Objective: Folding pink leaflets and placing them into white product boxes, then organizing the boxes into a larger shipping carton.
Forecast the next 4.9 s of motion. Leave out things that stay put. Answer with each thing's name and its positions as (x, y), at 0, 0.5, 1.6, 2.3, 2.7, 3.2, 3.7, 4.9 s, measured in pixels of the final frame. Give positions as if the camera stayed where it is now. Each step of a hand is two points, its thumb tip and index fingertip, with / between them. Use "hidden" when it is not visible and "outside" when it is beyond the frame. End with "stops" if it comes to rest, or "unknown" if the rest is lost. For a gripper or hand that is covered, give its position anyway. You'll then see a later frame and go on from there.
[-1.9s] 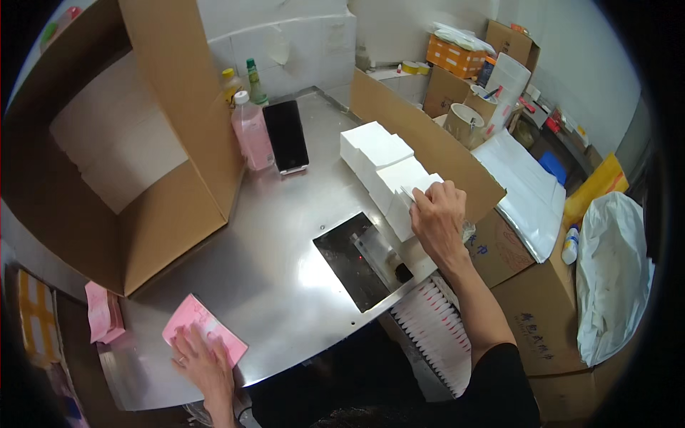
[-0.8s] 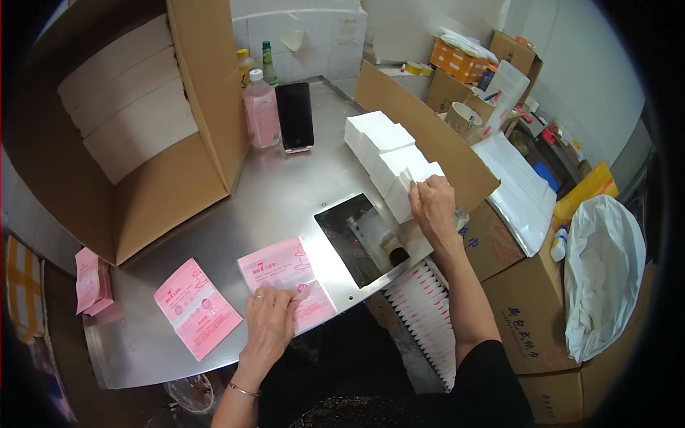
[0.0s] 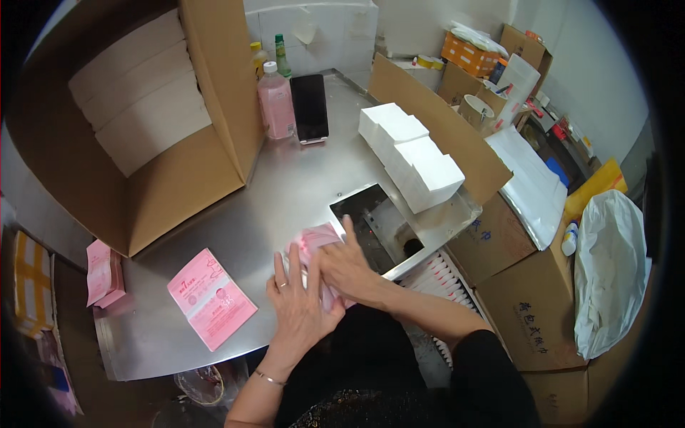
pink printed sleeve: (321, 267) (319, 268) (329, 274) (392, 232) (392, 232) hidden hidden hidden
pink printed sleeve: (212, 299) (212, 299) (212, 299) (212, 294) (316, 277) (323, 273) (322, 272) (337, 276)
white folded tissue bundle: (311, 270) (299, 259) hidden hidden hidden hidden hidden hidden
white folded tissue bundle: hidden hidden (436, 175) (441, 172) (442, 171) (327, 292) (304, 271) (349, 296)
left hand: (332, 300)/(313, 260) (334, 292)/(316, 264) (332, 302)/(325, 255) (209, 321)/(207, 311) (319, 297)/(318, 288) (330, 305)/(315, 270) (334, 297)/(315, 269) (334, 301)/(332, 277)
right hand: (319, 282)/(315, 268) (423, 184)/(427, 179) (328, 275)/(320, 261) (426, 187)/(430, 184) (432, 186)/(434, 180) (337, 299)/(328, 281) (423, 190)/(425, 182) (427, 186)/(430, 179)

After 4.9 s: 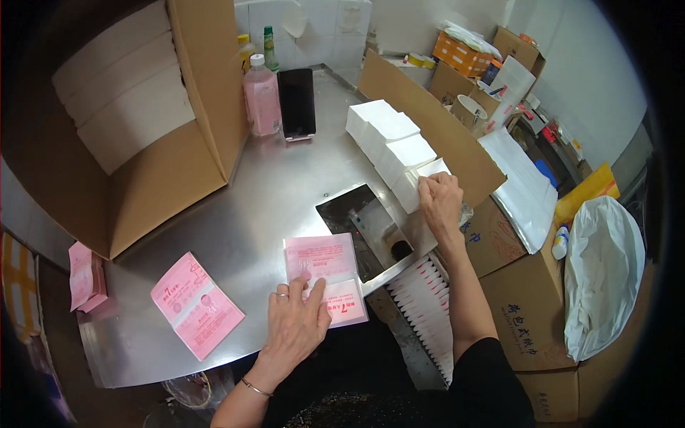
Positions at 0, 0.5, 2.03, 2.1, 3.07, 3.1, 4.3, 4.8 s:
pink printed sleeve: (324, 280) (310, 279) hidden hidden hidden hidden hidden hidden
pink printed sleeve: (197, 305) (197, 305) (301, 281) (297, 281) (321, 280) (320, 281) (386, 246) hidden
pink printed sleeve: hidden hidden (200, 307) (200, 307) (200, 307) (200, 307) (319, 286) (298, 283)
white folded tissue bundle: (432, 172) (317, 301) hidden hidden hidden hidden hidden hidden
white folded tissue bundle: hidden (425, 181) (296, 266) (281, 266) (332, 303) (331, 302) hidden hidden
white folded tissue bundle: hidden hidden (426, 184) (426, 184) (365, 220) (340, 247) hidden hidden
white folded tissue bundle: hidden hidden hidden hidden (421, 189) (421, 189) (423, 188) (281, 270)
left hand: (322, 306)/(320, 281) (314, 312)/(304, 268) (308, 298)/(296, 262) (300, 304)/(291, 270) (316, 303)/(307, 277) (313, 304)/(305, 277) (311, 317)/(315, 296) (301, 305)/(288, 271)
right hand: (420, 187)/(423, 179) (326, 313)/(310, 293) (307, 304)/(303, 294) (343, 266)/(338, 252) (384, 243)/(374, 225) (361, 275)/(345, 259) (405, 210)/(400, 192) (338, 268)/(332, 255)

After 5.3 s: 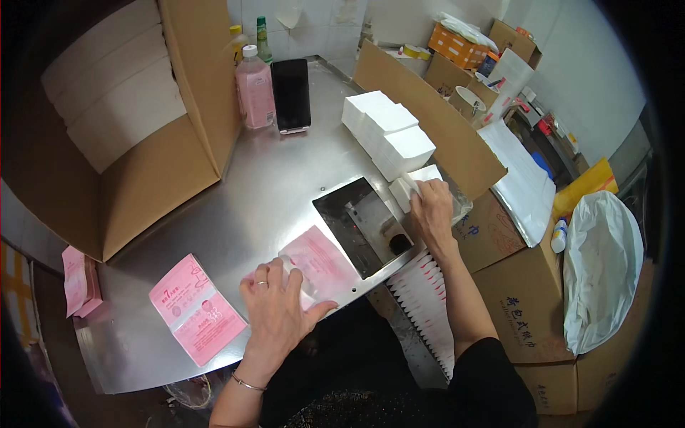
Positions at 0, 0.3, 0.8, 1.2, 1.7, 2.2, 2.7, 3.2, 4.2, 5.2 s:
pink printed sleeve: (303, 275) (301, 278) (346, 227) (381, 227) hidden hidden hidden hidden hidden hidden
pink printed sleeve: (197, 308) (197, 308) (197, 308) (206, 305) (307, 283) (315, 273) (320, 277) (351, 224) hidden hidden
pink printed sleeve: hidden hidden hidden hidden (185, 307) (185, 307) (185, 307) (185, 307) (307, 280) (305, 261)
white folded tissue bundle: (425, 179) (318, 297) hidden hidden hidden hidden hidden hidden hidden hidden
white folded tissue bundle: hidden (421, 187) (421, 187) (424, 181) (310, 287) (297, 272) (334, 306) hidden hidden hidden
white folded tissue bundle: hidden hidden hidden hidden (423, 190) (424, 186) (330, 275) hidden hidden hidden
left hand: (320, 298)/(299, 275) (310, 309)/(298, 276) (289, 336)/(294, 313) (203, 337)/(205, 318) (318, 311)/(301, 271) (322, 301)/(301, 276) (321, 312)/(304, 278) (313, 332)/(312, 300) (297, 299)/(303, 278) (308, 298)/(287, 269)
right hand: (415, 192)/(417, 188) (337, 308)/(324, 293) (356, 236)/(360, 238) (413, 197)/(414, 189) (318, 301)/(311, 284) (407, 200)/(411, 195) (354, 288)/(342, 271) (349, 231)/(351, 228) (419, 200)/(418, 187) (402, 204)/(405, 210)

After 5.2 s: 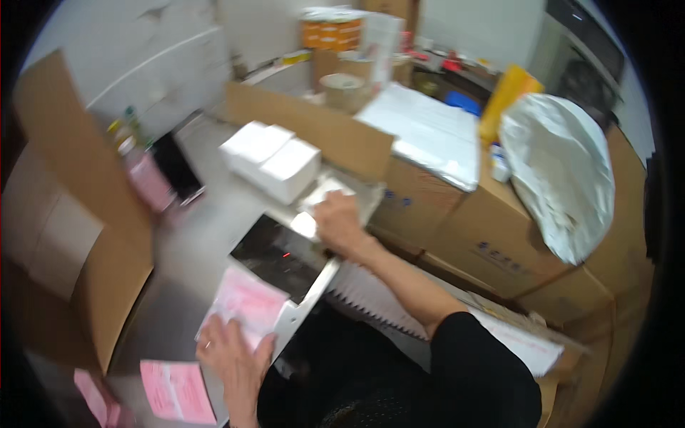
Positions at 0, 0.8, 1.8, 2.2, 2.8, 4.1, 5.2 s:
pink printed sleeve: (243, 311) (258, 318) (298, 249) hidden hidden hidden hidden
pink printed sleeve: (177, 392) (177, 392) (174, 374) (176, 372) (249, 324) (271, 311) (303, 250)
white folded tissue bundle: (329, 195) (276, 343) hidden hidden hidden hidden hidden
white folded tissue bundle: hidden (319, 210) (318, 194) (283, 158) (286, 162) (267, 336) hidden
stack of white tissues: (289, 171) (289, 171) (289, 171) (289, 171) (289, 171) (289, 171) (293, 190)
left hand: (267, 339)/(235, 323) (272, 347)/(248, 322) (183, 387)/(164, 375) (188, 386)/(185, 383) (263, 342)/(260, 332) (275, 334)/(255, 317) (190, 397)/(179, 382)
right hand: (316, 216)/(323, 219) (293, 346)/(270, 337) (326, 198)/(327, 198) (290, 171)/(289, 165) (297, 175)/(290, 164) (292, 199)/(278, 185) (296, 207)/(296, 180)

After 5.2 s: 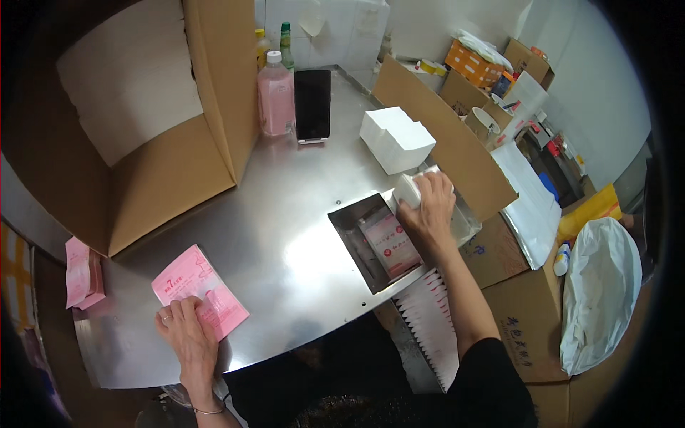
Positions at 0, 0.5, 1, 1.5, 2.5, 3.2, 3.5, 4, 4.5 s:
pink printed sleeve: (200, 293) (296, 281) (319, 289) (314, 268) (325, 283) (386, 242) (386, 242) hidden hidden
pink printed sleeve: hidden (201, 299) (201, 299) (201, 299) (201, 299) (198, 295) (220, 292) (318, 285) (312, 276)
white folded tissue bundle: hidden (440, 190) (439, 195) (315, 277) hidden hidden hidden hidden hidden
white folded tissue bundle: hidden hidden hidden (442, 198) (333, 310) hidden hidden hidden hidden
white folded tissue bundle: hidden hidden hidden hidden (435, 199) (435, 199) (439, 194) (443, 197) (412, 237)
stack of white tissues: (418, 188) (432, 209) stops
left hand: (197, 323)/(196, 303) (294, 307)/(298, 297) (317, 303)/(316, 298) (333, 308)/(313, 267) (318, 313)/(313, 275) (200, 337)/(197, 321) (230, 331)/(231, 310) (313, 310)/(311, 298) (327, 306)/(313, 268)
right hand: (404, 203)/(416, 180) (424, 204)/(426, 201) (432, 207)/(431, 197) (320, 292)/(315, 270) (341, 320)/(326, 302) (422, 217)/(424, 203) (428, 206)/(430, 207) (441, 209)/(439, 196) (321, 295)/(311, 278)

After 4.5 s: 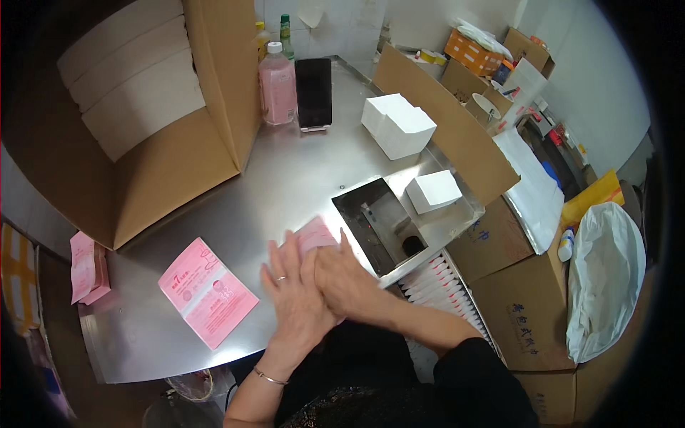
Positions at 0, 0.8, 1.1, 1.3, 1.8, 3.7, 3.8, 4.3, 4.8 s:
pink printed sleeve: (318, 262) (340, 272) (327, 267) (343, 234) (393, 227) hidden hidden hidden hidden
pink printed sleeve: (209, 292) (209, 292) (209, 292) (209, 292) (210, 288) (339, 267) (344, 271) (358, 222) (395, 229)
white folded tissue bundle: (416, 222) (344, 300) hidden hidden hidden hidden hidden hidden hidden
white folded tissue bundle: (438, 187) (440, 186) (333, 276) hidden hidden hidden hidden hidden hidden
white folded tissue bundle: hidden hidden (439, 190) (439, 190) (442, 185) (349, 291) (356, 293) hidden hidden
white folded tissue bundle: hidden hidden hidden hidden hidden (440, 188) (402, 207) hidden hidden
left hand: (333, 293)/(318, 254) (343, 301)/(331, 277) (331, 294)/(316, 250) (320, 310)/(315, 268) (207, 323)/(201, 307) (342, 292)/(334, 269) (337, 295)/(334, 270) (306, 314)/(312, 289) (202, 322)/(200, 304)
right hand: (327, 282)/(316, 265) (425, 211)/(422, 195) (329, 288)/(318, 271) (341, 236)/(337, 223) (425, 201)/(430, 196) (433, 203)/(432, 191) (404, 235)/(400, 215) (359, 231)/(359, 226) (423, 200)/(429, 199)

